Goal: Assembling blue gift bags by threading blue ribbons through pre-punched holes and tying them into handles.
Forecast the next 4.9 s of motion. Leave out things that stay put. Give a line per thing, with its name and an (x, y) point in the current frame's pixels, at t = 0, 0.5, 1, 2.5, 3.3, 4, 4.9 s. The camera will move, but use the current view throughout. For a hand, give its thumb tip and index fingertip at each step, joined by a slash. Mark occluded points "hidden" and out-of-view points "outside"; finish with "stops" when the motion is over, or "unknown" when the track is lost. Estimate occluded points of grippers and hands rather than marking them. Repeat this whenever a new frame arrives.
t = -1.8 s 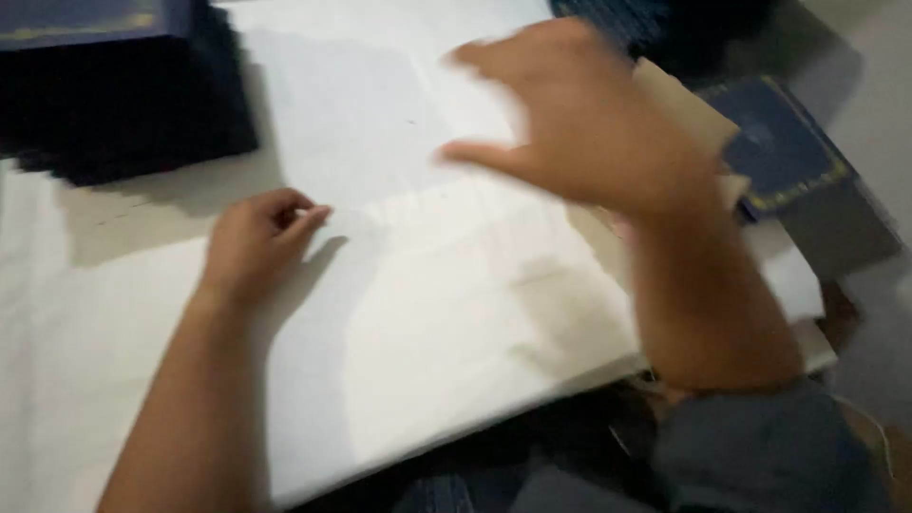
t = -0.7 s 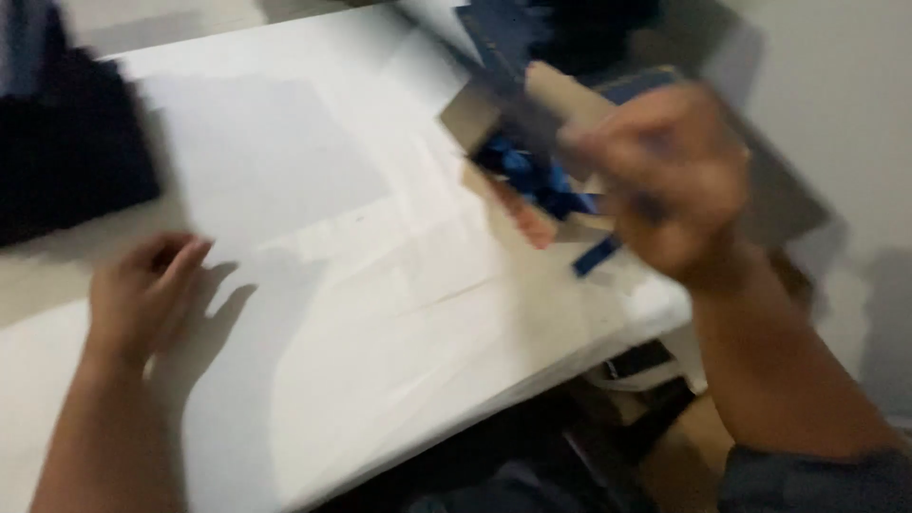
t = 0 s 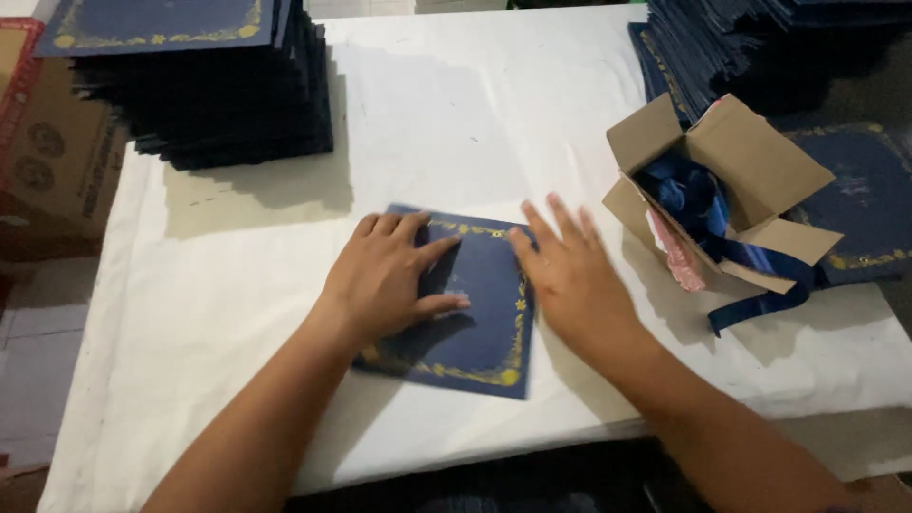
blue gift bag with gold floral border: (449, 302) (465, 321) (471, 326) (463, 307) stops
blue satin ribbon: (792, 276) (792, 276) (764, 231) (531, 274) (473, 228) (478, 227) (481, 229)
left hand: (469, 305)/(455, 240) (470, 317)/(476, 235) (472, 318)/(479, 235) (481, 290)/(491, 237) (446, 241)/(439, 183) (448, 228)/(451, 220) (457, 245)/(463, 228)
right hand: (528, 267)/(512, 233) (710, 201)/(720, 197) (755, 170)/(752, 168) (530, 333)/(523, 294) (462, 245)/(457, 230) (475, 236)/(470, 238) (474, 240)/(469, 243)

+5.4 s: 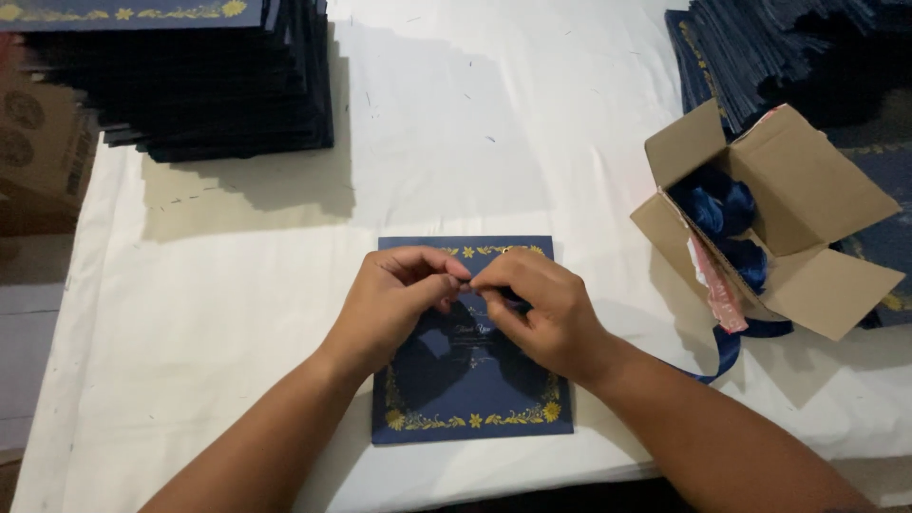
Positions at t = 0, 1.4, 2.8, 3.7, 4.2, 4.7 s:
blue gift bag with gold floral border: (472, 338) (472, 338) (462, 394) (455, 404) (453, 403) (461, 398)
blue satin ribbon: (492, 292) (484, 289) (655, 365) (640, 365) (641, 364) (485, 300)
left hand: (459, 281)/(468, 273) (460, 281)/(469, 289) (439, 306)/(436, 289) (445, 301)/(456, 295) (461, 299)/(461, 287) (395, 217)/(404, 186)
right hand: (484, 284)/(473, 286) (475, 285)/(471, 283) (471, 287)/(480, 291) (463, 301)/(469, 308) (464, 302)/(468, 299) (474, 312)/(454, 261)

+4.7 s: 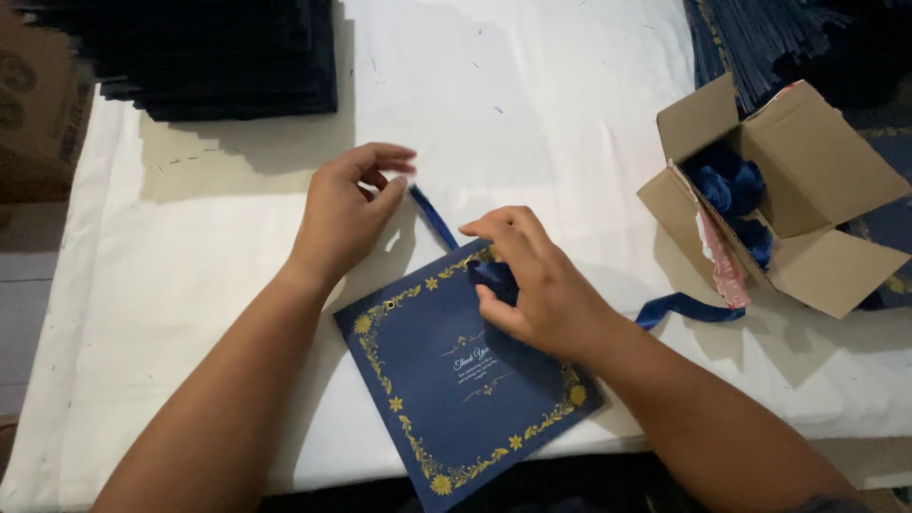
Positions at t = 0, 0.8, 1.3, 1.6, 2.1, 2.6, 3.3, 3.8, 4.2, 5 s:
blue satin ribbon: (492, 272) (462, 219) (381, 191) (450, 217) (476, 254) (485, 245) (500, 263) (491, 250) (480, 247) (486, 261)
left hand: (403, 186)/(413, 154) (444, 173)/(455, 180) (197, 95)/(231, 85) (399, 159)/(404, 163) (509, 261)/(491, 255) (472, 232)/(465, 249) (478, 254)/(479, 252) (475, 248)/(475, 242) (470, 250)/(476, 237) (465, 264)/(482, 256)
right hand: (481, 283)/(463, 230) (503, 242)/(498, 241) (492, 233)/(495, 243) (551, 211)/(533, 165) (492, 263)/(485, 193) (499, 246)/(496, 239) (492, 251)/(487, 223) (483, 254)/(483, 242) (496, 243)/(485, 248) (503, 239)/(482, 261)

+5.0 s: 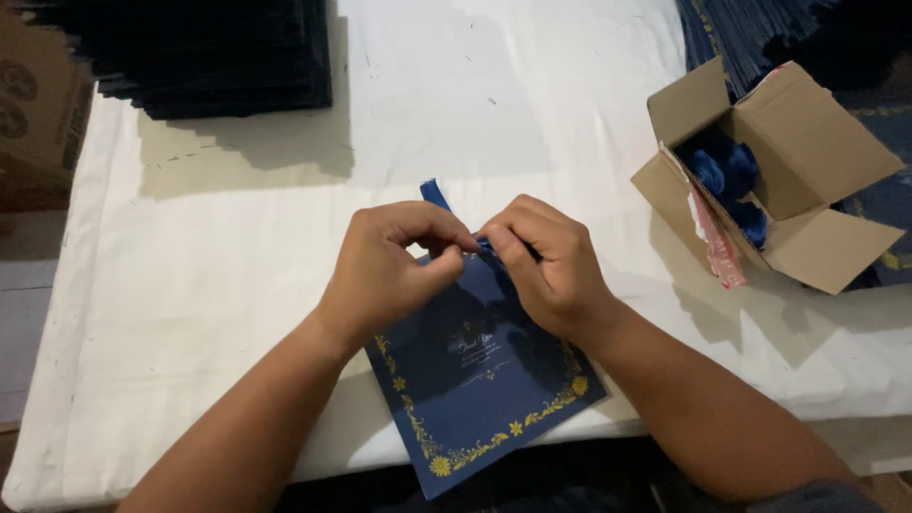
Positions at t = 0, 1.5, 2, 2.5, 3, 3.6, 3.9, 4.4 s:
blue gift bag with gold floral border: (475, 355) (474, 361) (523, 331) (521, 320) (519, 321) (517, 321) (519, 324) (516, 356)
blue satin ribbon: (482, 244) (465, 247) (557, 236) (539, 231) (537, 229) (539, 230) (533, 233) (471, 297)
left hand: (461, 247)/(477, 239) (388, 290)/(383, 283) (443, 264)/(443, 266) (448, 254)/(450, 264) (446, 273)/(460, 268) (449, 272)/(456, 267) (450, 271)/(456, 256) (361, 174)/(347, 124)
right hand: (497, 220)/(477, 244) (476, 239)/(475, 245) (456, 267)/(462, 268) (460, 271)/(471, 277) (465, 276)/(475, 284) (459, 274)/(470, 276) (456, 282)/(465, 276) (501, 263)/(475, 196)

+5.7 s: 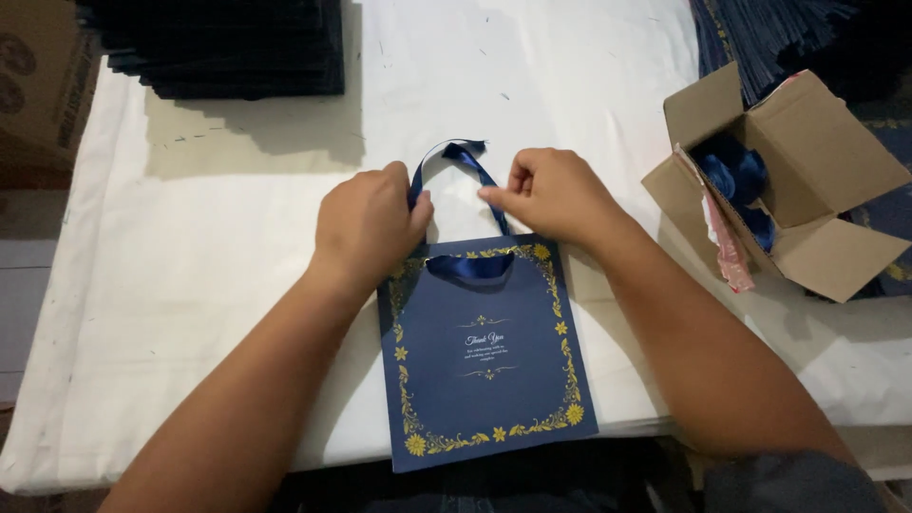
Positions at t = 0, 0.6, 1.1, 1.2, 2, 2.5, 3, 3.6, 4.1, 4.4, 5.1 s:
blue gift bag with gold floral border: (484, 349) (495, 352) (492, 347) (495, 344) (498, 340) (493, 341) (492, 342) (494, 343) (487, 339) (463, 321) (450, 306)
blue satin ribbon: (470, 265) (467, 254) (467, 252) (468, 251) (467, 193) (461, 181) (462, 177) (461, 175) (456, 182) (455, 191) (436, 177)
left hand: (424, 193)/(398, 206) (422, 191)/(413, 193) (418, 123)/(422, 117) (418, 120)/(424, 114) (439, 108)/(458, 97) (457, 129)/(461, 106) (454, 120)/(464, 113) (455, 121)/(461, 109) (446, 111)/(450, 114) (433, 91)/(437, 90) (406, 75)/(413, 76)
right hand: (492, 189)/(516, 198) (497, 173)/(502, 169) (482, 137)/(475, 129) (477, 137)/(472, 129) (471, 110)/(486, 101) (450, 130)/(466, 119) (452, 132)/(466, 120) (450, 139)/(465, 119) (448, 146)/(461, 127) (446, 165)/(449, 144) (446, 167)/(452, 152)

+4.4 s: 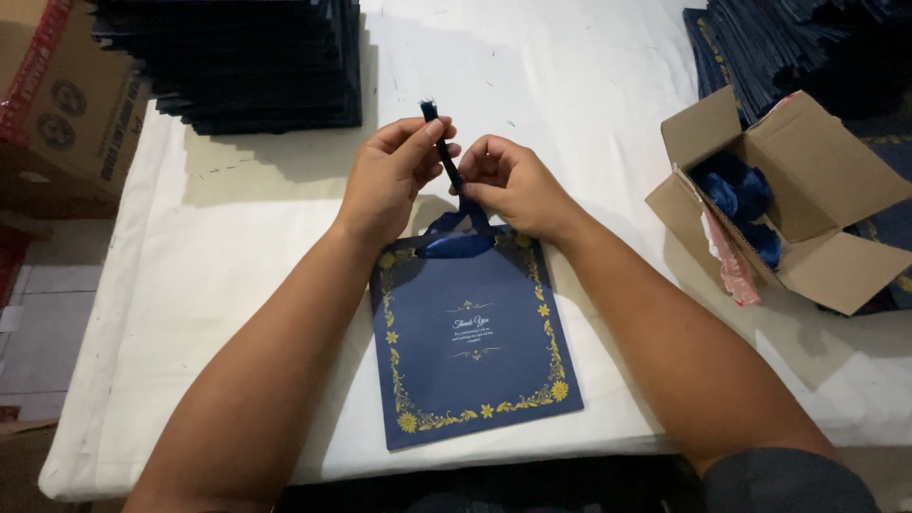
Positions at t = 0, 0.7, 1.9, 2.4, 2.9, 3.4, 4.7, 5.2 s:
blue gift bag with gold floral border: (470, 333) (458, 320) (452, 288) (449, 271) (440, 281) (437, 289) stops
blue satin ribbon: (465, 214) (446, 201) (449, 188) (457, 169) (451, 179) (445, 183) (450, 179) (456, 181)
left hand: (442, 123)/(446, 122) (417, 109)/(424, 111) (419, 108)/(419, 115) (447, 160)/(425, 76) (440, 182)/(440, 88) (435, 186)/(425, 102) (449, 155)/(454, 76) (452, 166)/(452, 54)
right hand: (455, 190)/(458, 171) (456, 191)/(460, 177) (470, 174)/(448, 181) (444, 160)/(449, 152) (438, 178)/(455, 187) (444, 193)/(452, 203) (458, 164)/(465, 182) (459, 162)/(452, 152)

